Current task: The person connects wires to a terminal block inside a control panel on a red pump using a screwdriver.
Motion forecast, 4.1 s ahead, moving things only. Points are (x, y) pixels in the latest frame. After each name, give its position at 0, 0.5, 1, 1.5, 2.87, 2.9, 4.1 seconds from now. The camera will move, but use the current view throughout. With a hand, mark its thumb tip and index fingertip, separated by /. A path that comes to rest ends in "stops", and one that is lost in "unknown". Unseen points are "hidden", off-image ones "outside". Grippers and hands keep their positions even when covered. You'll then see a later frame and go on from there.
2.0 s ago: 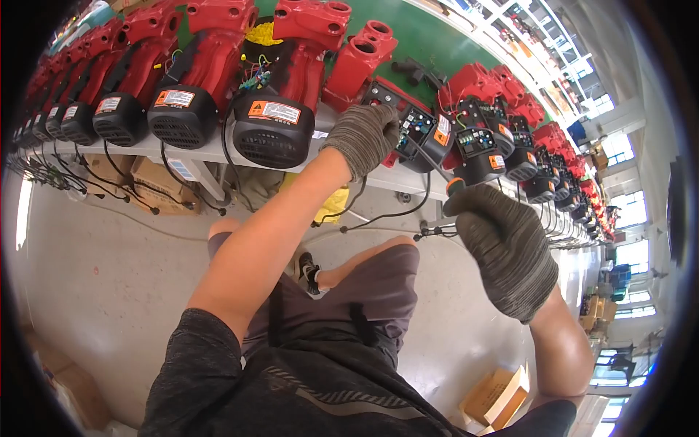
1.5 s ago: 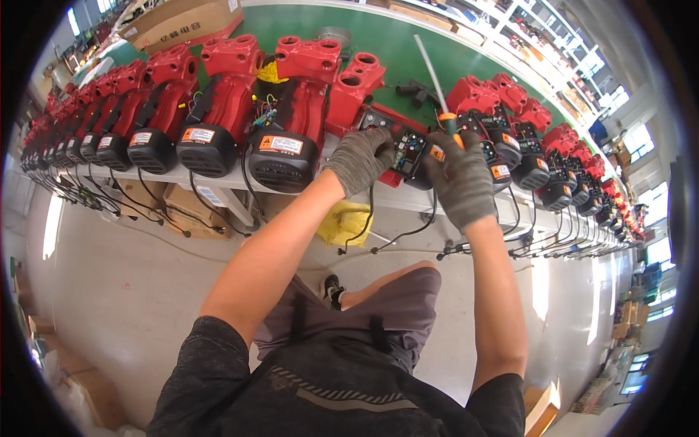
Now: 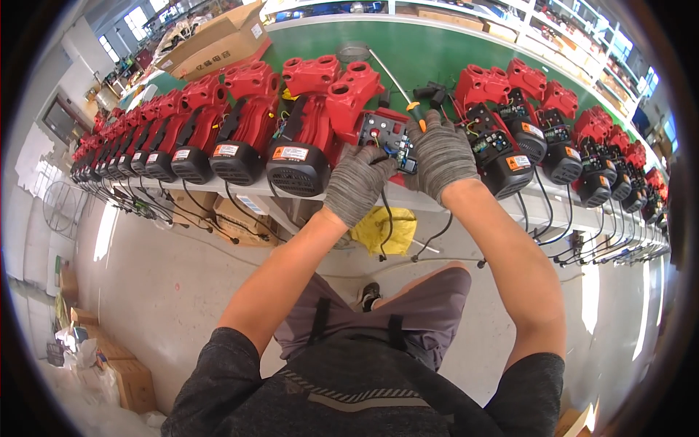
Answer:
orange and green screwdriver: (412, 105) (446, 113) (453, 120) (495, 166) (431, 201) (429, 201) (460, 211)
red pump with open control panel: (380, 129) (394, 133) (395, 144) stops
left hand: (390, 176)/(393, 162) (373, 111)/(340, 83) (367, 111)/(339, 89) (397, 172)/(401, 149) (407, 184)/(418, 172) stops
right hand: (416, 179)/(416, 121) (414, 175)/(440, 125) (439, 184)/(445, 132) (465, 200)/(460, 174) (417, 189)/(417, 189) (413, 189)/(413, 192) (457, 203)/(448, 179)

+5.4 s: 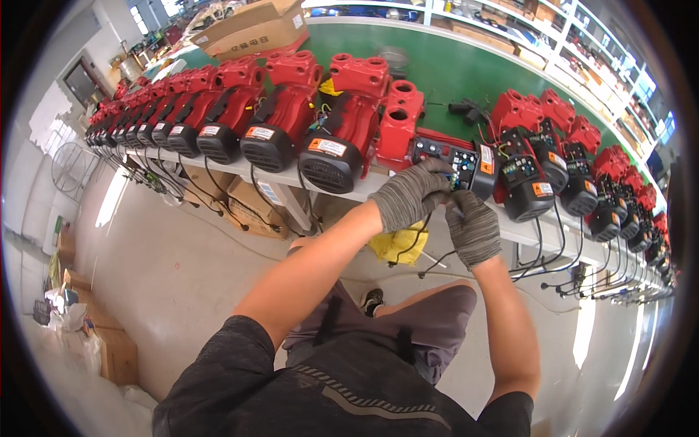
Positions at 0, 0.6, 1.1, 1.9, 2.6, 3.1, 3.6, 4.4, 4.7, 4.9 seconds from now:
orange and green screwdriver: hidden hidden (471, 231) (464, 230) (458, 230) (458, 217) (465, 210) (457, 233) (469, 219) (466, 218)
right hand: (451, 204)/(452, 195) (459, 207)/(453, 185) (457, 197)/(447, 210) (451, 199)/(461, 196) (446, 194)/(440, 201) (457, 204)/(456, 182) (445, 195)/(448, 197) (448, 187)/(440, 200) (456, 187)/(454, 195) (451, 184)/(449, 193)

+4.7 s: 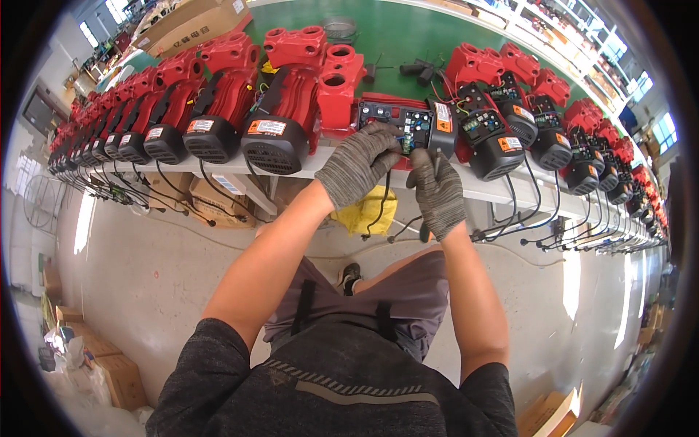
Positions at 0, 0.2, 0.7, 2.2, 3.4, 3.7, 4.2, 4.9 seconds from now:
orange and green screwdriver: (433, 186) (430, 185) hidden (472, 241) (458, 190) (457, 190) (453, 192) (419, 183)
left hand: (396, 159)/(399, 148) (395, 159)/(398, 148) (394, 158)/(399, 148) (404, 183)/(408, 185) (391, 152)/(394, 147) stops
right hand: (414, 153)/(414, 162) (408, 151)/(408, 160) (407, 167)/(415, 144) (507, 281)/(515, 254) (479, 223)/(519, 215) (479, 224)/(516, 221) (475, 232)/(507, 225) (446, 242)/(433, 207)

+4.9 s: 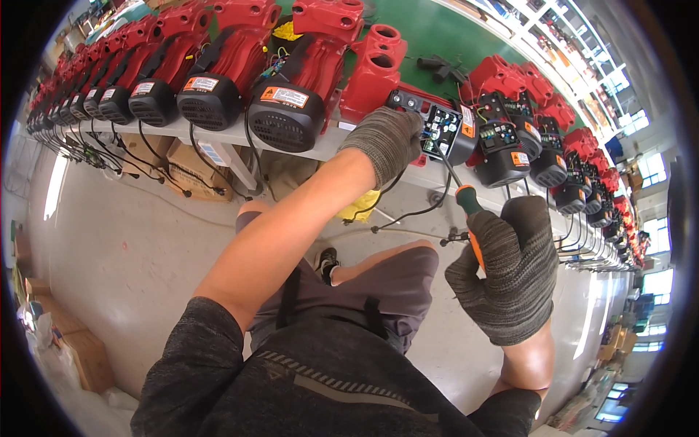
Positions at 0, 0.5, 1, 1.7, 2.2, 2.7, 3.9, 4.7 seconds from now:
orange and green screwdriver: (462, 189) (477, 191) (476, 192) (480, 191) (479, 192) (478, 192) (477, 191) (481, 187)
right hand: (475, 250)/(479, 218) (490, 235)/(514, 209) (484, 238)/(517, 211) (495, 231)/(513, 210) (478, 231)/(505, 209) (482, 227)/(505, 211) (480, 238)/(505, 211) (496, 240)/(499, 214)

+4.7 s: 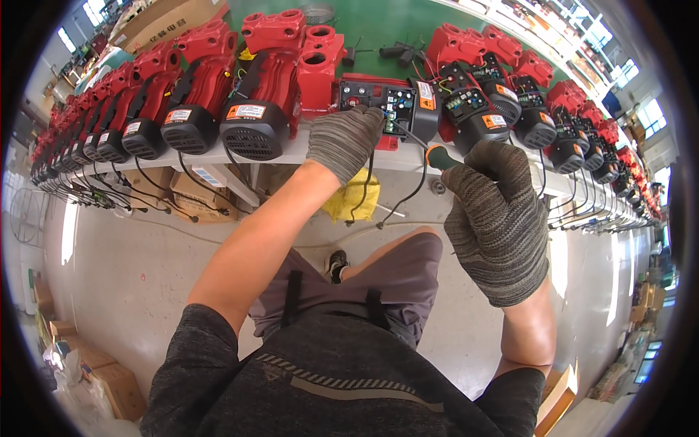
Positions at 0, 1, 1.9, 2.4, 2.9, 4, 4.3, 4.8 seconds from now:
orange and green screwdriver: (431, 152) (421, 160) (418, 162) (401, 159) (413, 153) (418, 149) (435, 165) (420, 160)
left hand: (380, 125)/(371, 120) (384, 128)/(379, 122) (375, 129)/(381, 123) (381, 129)/(381, 124) (383, 129)/(383, 125) (380, 126)/(378, 126) (391, 132)/(393, 130) (380, 132)/(382, 128)
right hand: (466, 205)/(455, 175) (453, 218)/(439, 180) (447, 223)/(435, 179) (425, 219)/(411, 178) (438, 213)/(426, 176) (443, 183)/(431, 165) (461, 208)/(448, 186) (448, 200)/(437, 192)

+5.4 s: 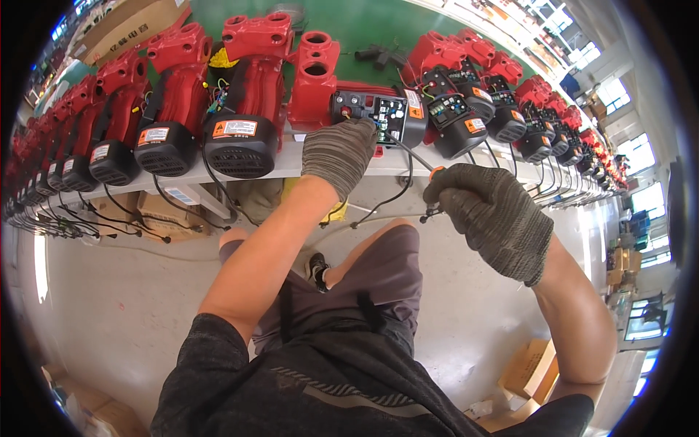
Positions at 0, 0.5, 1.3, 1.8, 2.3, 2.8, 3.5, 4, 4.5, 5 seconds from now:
orange and green screwdriver: (435, 173) (472, 221) (438, 236) (429, 242) (425, 235) (403, 151) (407, 174) (395, 29) (351, 50) (351, 50)
left hand: (370, 138)/(364, 133) (369, 133)/(366, 125) (321, 142)/(317, 126) (321, 142)/(319, 134) (338, 149)/(346, 139) (345, 155)/(360, 145) (347, 156)/(355, 144) (356, 160)/(361, 145) (358, 183)/(373, 160) (360, 174)/(375, 148)
right hand: (455, 195)/(441, 204) (480, 254)/(469, 245) (406, 263)/(407, 252) (400, 265)/(396, 258) (396, 252)/(392, 244) (364, 156)/(371, 141) (374, 160)/(370, 168) (371, 38)/(365, 22) (344, 66)/(350, 67) (358, 32)/(360, 35)

